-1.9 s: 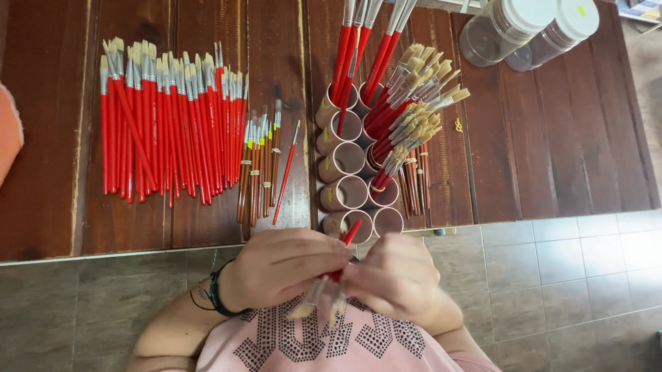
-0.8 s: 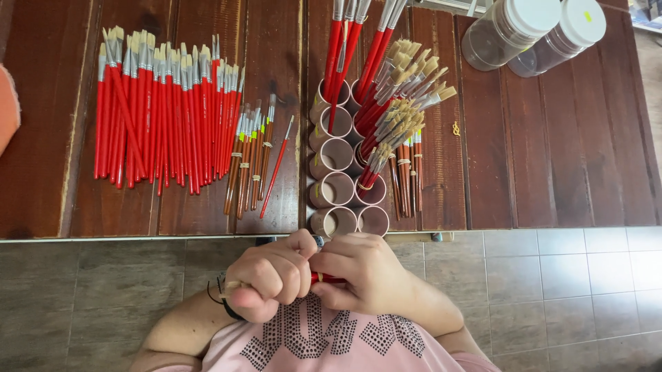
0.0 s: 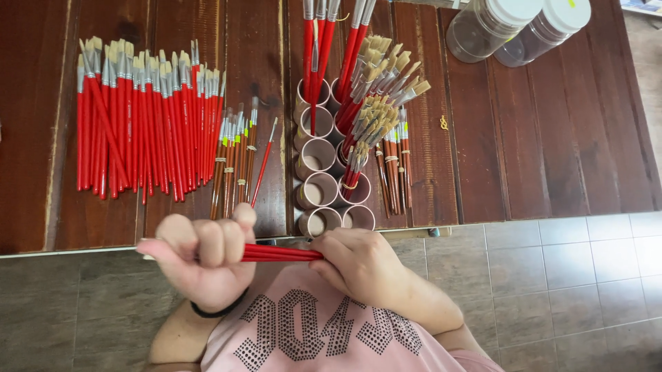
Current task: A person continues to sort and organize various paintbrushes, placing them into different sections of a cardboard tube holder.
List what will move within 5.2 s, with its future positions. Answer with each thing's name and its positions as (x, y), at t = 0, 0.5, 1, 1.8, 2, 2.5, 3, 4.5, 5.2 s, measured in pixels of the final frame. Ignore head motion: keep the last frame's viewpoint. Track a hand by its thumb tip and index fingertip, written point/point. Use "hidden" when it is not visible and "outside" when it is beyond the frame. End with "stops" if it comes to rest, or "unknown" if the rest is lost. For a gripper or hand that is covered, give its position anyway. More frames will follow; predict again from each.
bunch of small red paintbrushes: (234, 253) (177, 231) (229, 183) (320, 162) stops
thin red paintbrush: (264, 165) (264, 165) (264, 165) (264, 165) (264, 165) (264, 165) (266, 158) (234, 170) (295, 165)
left hand: (142, 247)/(190, 253) (54, 232)/(108, 239) (153, 154)/(198, 166) (343, 128)/(347, 137) (343, 141)/(346, 117) (275, 169)/(270, 162) (268, 139)/(268, 140) (251, 140)/(261, 127) (313, 162)/(310, 151)
right hand: (314, 263)/(318, 253) (441, 158)/(437, 156) (456, 160)/(467, 152) (456, 161)/(465, 158) (456, 161)/(468, 158) (451, 164)/(464, 160) (450, 164)/(462, 163) (466, 168)/(474, 166) (464, 168)/(472, 167)

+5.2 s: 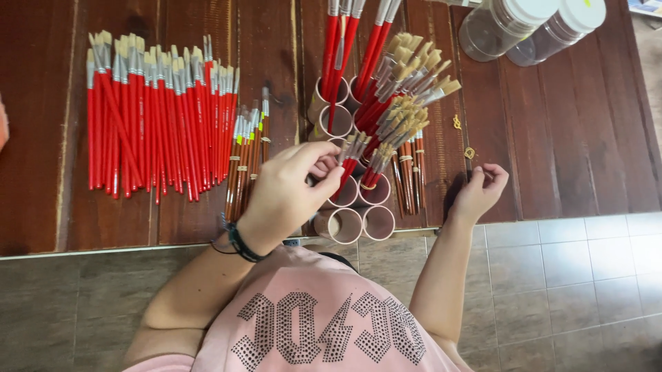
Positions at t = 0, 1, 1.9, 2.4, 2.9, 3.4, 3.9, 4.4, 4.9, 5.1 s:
wide red flat paintbrush: (117, 112) (116, 114) (249, 151) (257, 108) (281, 37) (329, 52) (332, 62) (337, 72) stops
slender long red paintbrush: (336, 85) (336, 85) (336, 85) (336, 85) hidden hidden hidden hidden (350, 76) (348, 59)
left hand: (341, 165)/(339, 154) (141, 138)/(125, 146) (219, 207)/(228, 198) (257, 175)/(262, 154) (295, 99)/(296, 80) (321, 104)/(324, 88) (331, 115)/(329, 85) (354, 78)/(351, 60) (354, 75)/(348, 54) (356, 53)/(353, 32)

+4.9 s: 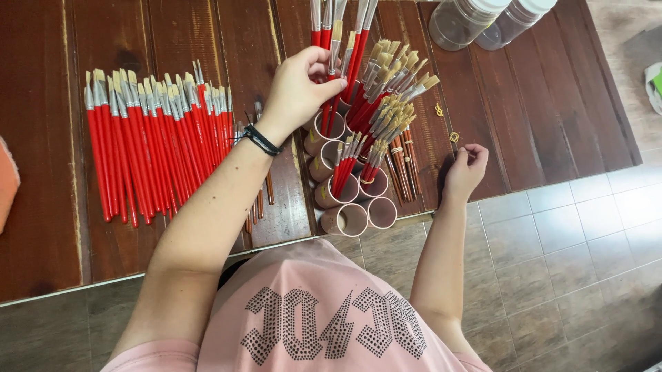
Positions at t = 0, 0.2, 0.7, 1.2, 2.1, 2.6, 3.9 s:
slender long red paintbrush: (340, 83) (338, 68) (334, 50) (336, 51) (358, 126) (353, 118) (353, 118)
red flat paintbrush: hidden hidden hidden hidden hidden (117, 146) (150, 143)
left hand: (345, 82)/(337, 63) (346, 63)/(341, 45) (344, 29)/(339, 22) (346, 25)/(332, 15) (355, 130)/(356, 118) (272, 163)/(277, 159) (165, 167)/(154, 158)

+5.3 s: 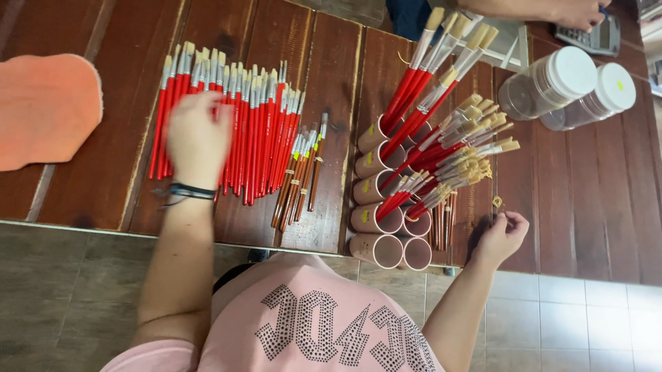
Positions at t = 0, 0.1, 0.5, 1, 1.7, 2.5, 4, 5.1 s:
red flat paintbrush: (159, 116) (159, 116) (157, 116) (252, 119) (381, 85) (406, 78) hidden hidden
red flat paintbrush: hidden hidden (170, 112) (170, 112) (170, 112) (170, 112) (384, 83) (402, 116)
left hand: (227, 108)/(221, 98) (167, 118)/(159, 109) (151, 138)/(151, 125) (245, 151)/(253, 138) (386, 122)/(385, 100) (161, 125)/(156, 110) (387, 131)/(394, 116) (215, 132)/(213, 119)

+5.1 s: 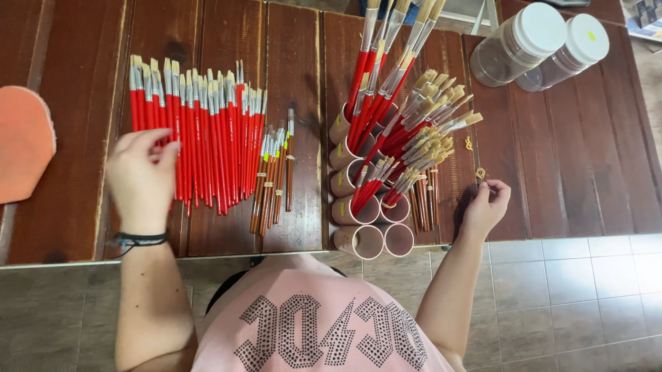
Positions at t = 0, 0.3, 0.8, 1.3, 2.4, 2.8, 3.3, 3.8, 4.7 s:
red flat paintbrush: (134, 119) (134, 119) (134, 119) (134, 119) (135, 130) (154, 101) (269, 127) (270, 104) (357, 90)
left hand: (175, 144)/(170, 131) (348, 116)/(348, 93) (371, 90)/(367, 89) (212, 129)/(190, 108) (141, 143)/(141, 150) (170, 142)/(169, 133) (265, 184)/(273, 169) (292, 170)/(298, 155) (343, 137)/(343, 114)

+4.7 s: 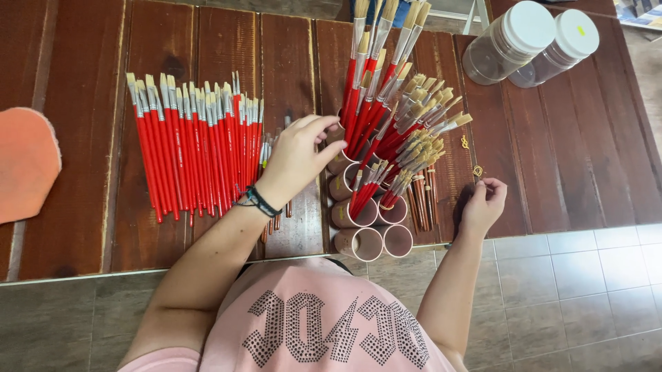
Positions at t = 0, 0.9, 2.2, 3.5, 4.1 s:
red flat paintbrush: (144, 147) (144, 147) (334, 104) (378, 108) (378, 108)
red flat paintbrush: hidden hidden (138, 146) (135, 144) (221, 143)
left hand: (341, 144)/(340, 122) (143, 144)/(131, 130) (342, 132)/(336, 113) (142, 161)/(136, 153) (248, 182)/(242, 157)

